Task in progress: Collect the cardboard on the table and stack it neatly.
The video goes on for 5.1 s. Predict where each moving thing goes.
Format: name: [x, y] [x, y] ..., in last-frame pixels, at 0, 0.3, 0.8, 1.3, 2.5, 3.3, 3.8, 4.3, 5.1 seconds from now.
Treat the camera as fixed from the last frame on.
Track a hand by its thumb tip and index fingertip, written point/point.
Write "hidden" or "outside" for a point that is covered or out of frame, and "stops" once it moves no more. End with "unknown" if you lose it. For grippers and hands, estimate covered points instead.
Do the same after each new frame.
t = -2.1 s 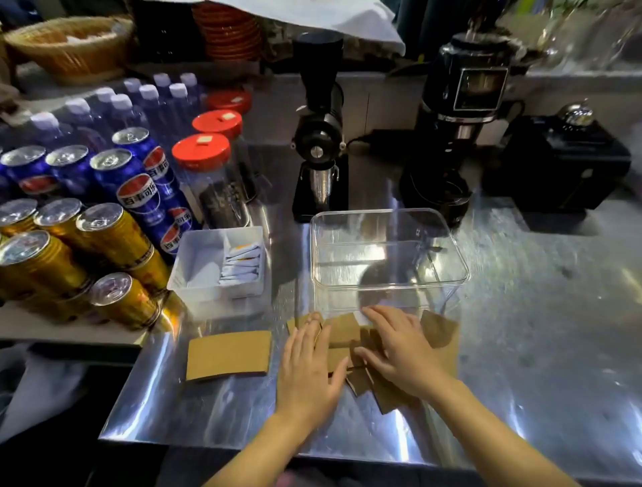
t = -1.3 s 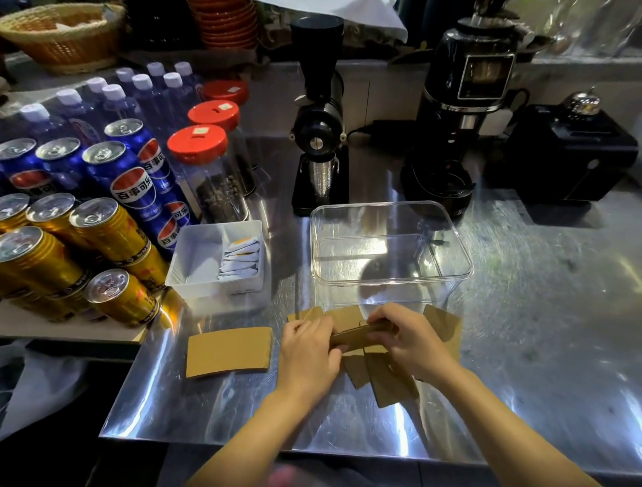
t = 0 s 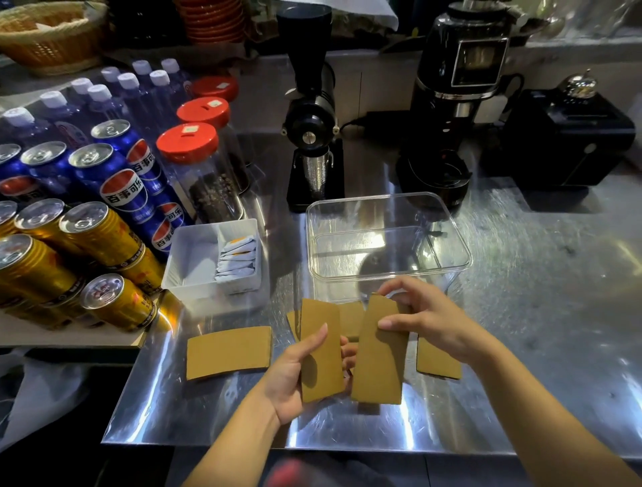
bunch of brown cardboard sleeves: [321, 350] [343, 350] [352, 353] [352, 348] [327, 321] [302, 329] [309, 329] [314, 350] [269, 341]
brown cardboard sleeve: [381, 349] [360, 353] hidden hidden hidden hidden hidden hidden hidden
brown cardboard sleeve: [438, 353] [438, 353] [440, 339] [444, 360] hidden hidden hidden hidden hidden
brown cardboard sleeve: [350, 319] hidden hidden hidden [362, 317] [364, 347] [328, 334] hidden hidden
brown cardboard sleeve: hidden [308, 328] [308, 328] [308, 328] [308, 328] [308, 328] hidden hidden [323, 351]
left hand: [335, 329]/[356, 342] [370, 353]/[392, 349] [376, 362]/[386, 345] [373, 340]/[380, 336] [349, 323]/[363, 315] [322, 325]/[333, 313] [321, 319]/[357, 323] [326, 340]/[351, 340] [287, 318]/[299, 322]
right hand: [375, 325]/[375, 301] [354, 325]/[359, 301] [402, 337]/[423, 298] [413, 338]/[429, 310] [362, 309]/[365, 297] [355, 323]/[367, 315] [334, 305]/[342, 297] [318, 310]/[312, 303] [327, 335]/[337, 318]

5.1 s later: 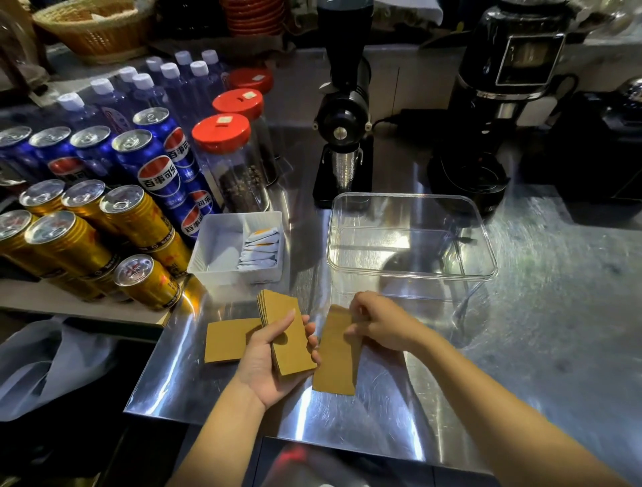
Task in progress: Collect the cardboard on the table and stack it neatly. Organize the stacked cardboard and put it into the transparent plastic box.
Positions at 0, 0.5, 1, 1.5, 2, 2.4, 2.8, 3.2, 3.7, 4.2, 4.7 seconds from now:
bunch of brown cardboard sleeves: [286, 333] [314, 332] [334, 356] [365, 315] [369, 321] [364, 322] [357, 314] [291, 312] [245, 332] [249, 342] [275, 332]
brown cardboard sleeve: [338, 349] [352, 324] hidden hidden hidden hidden hidden hidden hidden hidden hidden
left hand: [305, 313]/[316, 318] [336, 324]/[355, 330] [357, 347]/[374, 361] [334, 298]/[338, 303] [331, 297]/[347, 308] [327, 292]/[337, 315] [352, 310]/[335, 294] [268, 306]/[259, 292] [225, 327]/[215, 317] [244, 354]/[231, 337] [269, 350]/[249, 317]
right hand: [343, 334]/[355, 318] [367, 299]/[375, 291] [344, 334]/[333, 306] [377, 319]/[387, 305] [394, 295]/[388, 305] [391, 297]/[383, 309] [365, 309]/[380, 291] [306, 302]/[314, 288] [257, 319]/[269, 312] [252, 353]/[271, 337] [287, 348]/[292, 319]

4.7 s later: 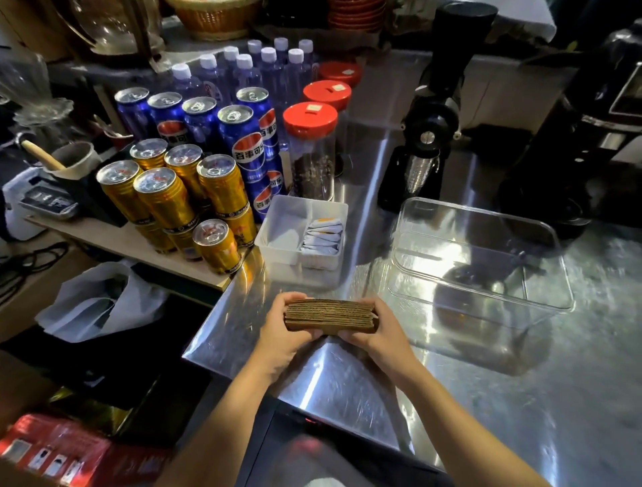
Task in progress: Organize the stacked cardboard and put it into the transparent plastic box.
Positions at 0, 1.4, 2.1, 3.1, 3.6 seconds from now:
bunch of brown cardboard sleeves: [330, 316] [356, 338] [364, 339] [469, 221] [464, 241]
left hand: [320, 333]/[308, 297] [355, 348]/[341, 316] [336, 354]/[331, 326] [443, 215]/[444, 214] [440, 235]/[437, 236]
right hand: [340, 334]/[350, 308] [399, 313]/[391, 335] [386, 358]/[390, 324] [503, 229]/[499, 220] [493, 249]/[494, 245]

